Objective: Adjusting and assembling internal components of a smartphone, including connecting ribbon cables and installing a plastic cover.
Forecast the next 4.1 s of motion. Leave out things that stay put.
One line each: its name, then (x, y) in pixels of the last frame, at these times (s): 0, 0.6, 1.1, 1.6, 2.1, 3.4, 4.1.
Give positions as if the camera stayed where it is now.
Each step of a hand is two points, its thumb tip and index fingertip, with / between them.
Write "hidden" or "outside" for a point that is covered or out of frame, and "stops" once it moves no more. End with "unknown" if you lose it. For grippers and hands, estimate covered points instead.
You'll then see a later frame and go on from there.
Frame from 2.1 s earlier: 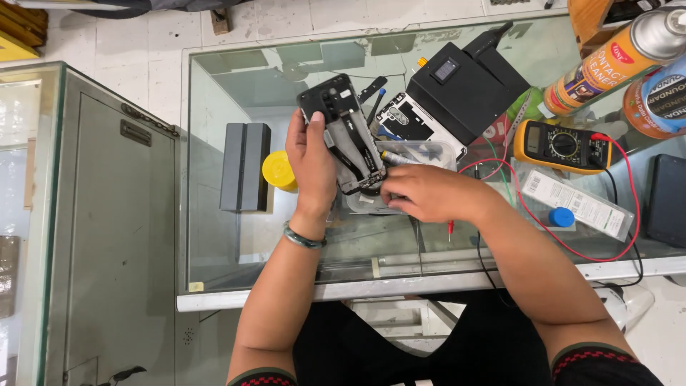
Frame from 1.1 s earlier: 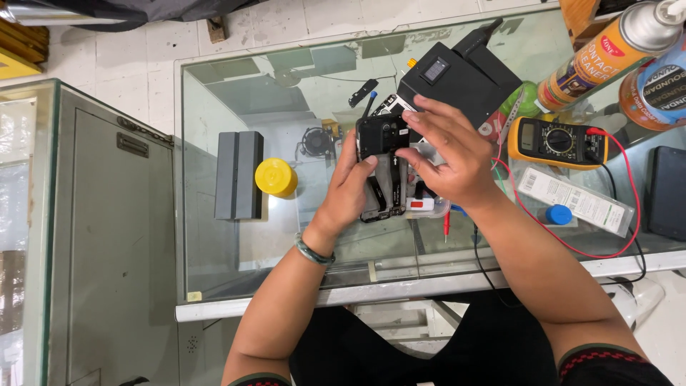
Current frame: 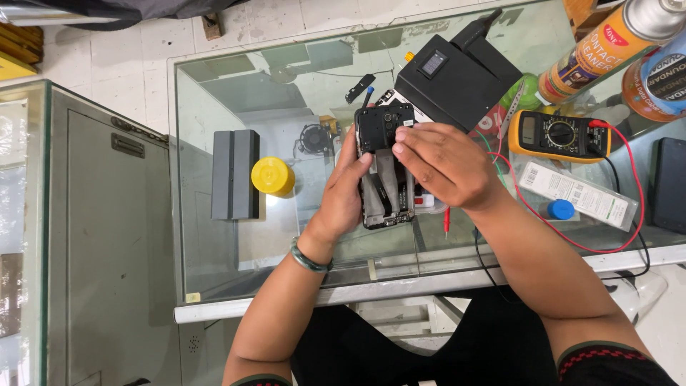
opened smartphone chassis: (385, 166) (391, 170) (399, 172) (405, 174) (394, 168) (359, 150) (362, 151)
black plastic motherboard cover: (383, 127) (391, 131) (398, 130) (402, 138) (397, 148) (414, 173) (414, 173)
left hand: (361, 151)/(360, 110) (373, 154)/(380, 112) (384, 162)/(377, 109) (394, 171)/(379, 110) (385, 170)/(372, 106) (323, 141)/(325, 93) (325, 142)/(332, 94)
right hand: (405, 153)/(392, 148) (399, 142)/(400, 118) (413, 136)/(406, 122) (403, 160)/(412, 107) (403, 161)/(417, 102) (402, 140)/(399, 123) (420, 126)/(420, 110)

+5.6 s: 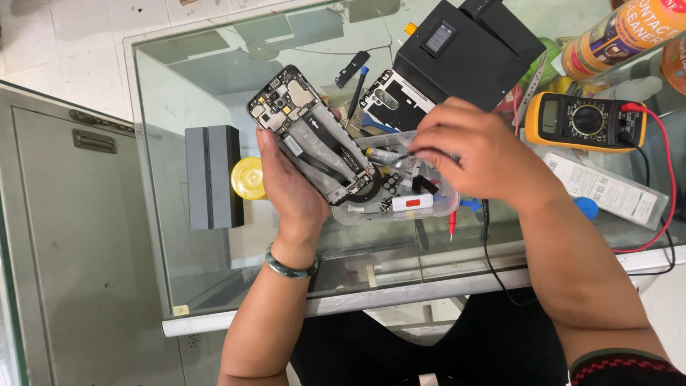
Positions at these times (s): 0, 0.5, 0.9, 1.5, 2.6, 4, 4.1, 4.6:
opened smartphone chassis: (313, 135) (298, 134) (304, 134) (304, 133) (293, 131) (307, 133) (309, 132) (333, 139)
black plastic motherboard cover: (416, 178) (381, 165) (377, 171) (375, 153) stops
T-7000 glue tube: (390, 158) hidden hidden hidden (385, 162) (405, 178) stops
left hand: (261, 132)/(281, 102) (242, 135)/(274, 98) (256, 135)/(279, 98) (249, 134)/(279, 97) (243, 135)/(259, 100) (263, 135)/(264, 99) (264, 135)/(267, 97) (289, 133)/(299, 99)
right hand: (416, 149)/(410, 152) (387, 157)/(381, 153) (385, 167)/(361, 158) (396, 178)/(390, 161) (401, 175)/(398, 160) (417, 137)/(413, 141) (421, 136)/(417, 140) (427, 138)/(424, 138)

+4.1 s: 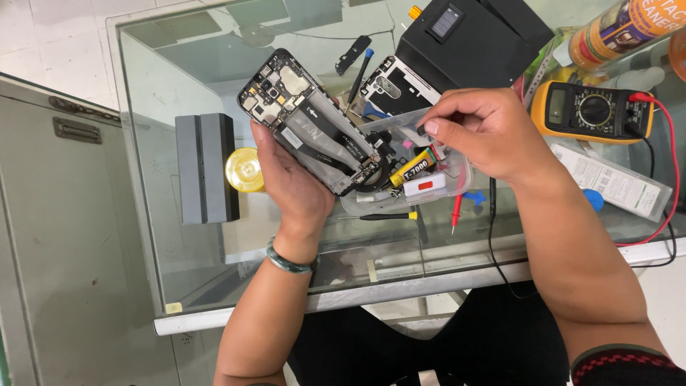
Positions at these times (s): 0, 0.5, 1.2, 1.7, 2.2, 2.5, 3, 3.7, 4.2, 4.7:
opened smartphone chassis: (310, 122) (335, 129) (398, 164) (398, 162) (397, 163) (328, 130) (287, 117) stops
black plastic motherboard cover: (381, 144) (381, 144) (381, 144) (381, 144) (381, 144) (381, 144) (377, 151) (375, 160) (420, 122) hidden
left hand: (262, 125)/(265, 84) (289, 123)/(299, 87) (368, 148)/(389, 113) (367, 151)/(391, 118) (371, 156)/(390, 120) (270, 119)/(322, 86) (234, 119)/(268, 81) (236, 116)/(263, 84) (236, 120)/(267, 83) (232, 124)/(267, 79)
right hand: (428, 127)/(424, 131) (434, 129)/(432, 129) (406, 132)/(404, 128) (404, 129)/(414, 123) (405, 128)/(412, 129) (486, 84)/(504, 69) (423, 132)/(405, 143) (394, 144)/(383, 136) (456, 98)/(433, 96) (383, 172)/(361, 174)

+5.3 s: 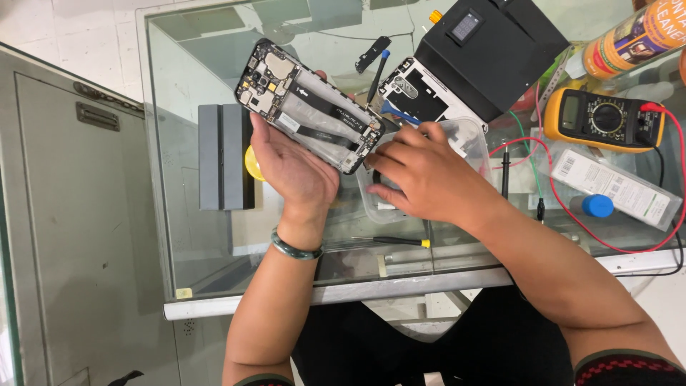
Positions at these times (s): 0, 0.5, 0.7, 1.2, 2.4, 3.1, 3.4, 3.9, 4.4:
opened smartphone chassis: (310, 107) (313, 107) (316, 108) (315, 107) (339, 114) (355, 119) (373, 130) (415, 157) (418, 159)
clear plastic parts tub: (423, 169) (434, 160) (433, 161) (442, 161) stops
small camera module: hidden hidden hidden (398, 173) (411, 165) (427, 137) (433, 132) (439, 127) (434, 132)
left hand: (255, 116)/(271, 73) (259, 110)/(271, 71) (258, 111)/(275, 70) (258, 108)/(285, 66) (289, 111)/(313, 83) (309, 119)/(320, 85) (336, 130)/(350, 93) (400, 152)/(396, 104) (402, 153)/(406, 111)
right hand: (370, 184)/(370, 162) (381, 175)/(386, 168) (375, 174)/(382, 173) (395, 167)/(391, 171) (415, 178)/(419, 163) (430, 140)/(439, 134) (440, 131)/(445, 133) (448, 131)/(452, 129) (439, 135)/(447, 129)

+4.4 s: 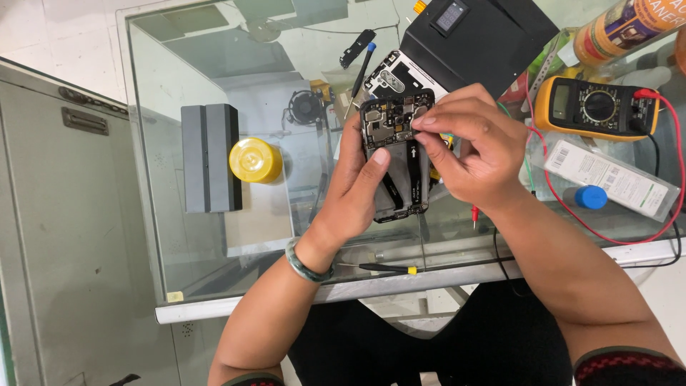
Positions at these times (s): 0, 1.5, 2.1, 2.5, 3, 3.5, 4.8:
opened smartphone chassis: (398, 155) (396, 175) (400, 179) (404, 181) (401, 183) (399, 186) (384, 177)
small camera module: (413, 128) (399, 141) (393, 143) (397, 146) (396, 151) hidden (378, 145)
left hand: (380, 150)/(385, 107) (382, 150)/(375, 118) (386, 153)/(385, 126) (392, 159)/(391, 129) (387, 157)/(391, 138) (386, 159)/(390, 145) (353, 143)/(360, 133)
right hand: (418, 130)/(425, 124) (409, 137)/(407, 136) (405, 137)/(404, 141) (410, 140)/(408, 137) (408, 141)/(411, 142) (403, 147)/(409, 139) (399, 145)/(414, 110)

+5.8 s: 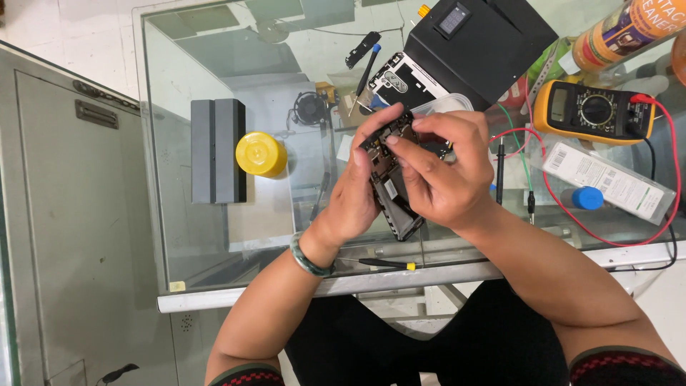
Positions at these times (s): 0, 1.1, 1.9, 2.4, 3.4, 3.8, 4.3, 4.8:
small camera module: (386, 139) hidden hidden (386, 149) (382, 150) (384, 149) (395, 163) (396, 165)
left hand: (353, 154)/(398, 107) (366, 180)/(396, 112) (367, 199)/(409, 129) (342, 167)/(387, 105) (338, 161)/(389, 107) (337, 163)/(390, 112) (365, 187)/(410, 124) (368, 189)/(414, 125)
right hand: (408, 153)/(389, 140) (405, 159)/(389, 152) (422, 174)/(398, 164) (417, 165)/(392, 139) (407, 169)/(380, 157) (408, 173)/(391, 158) (405, 166)/(404, 155) (404, 165)/(402, 162)

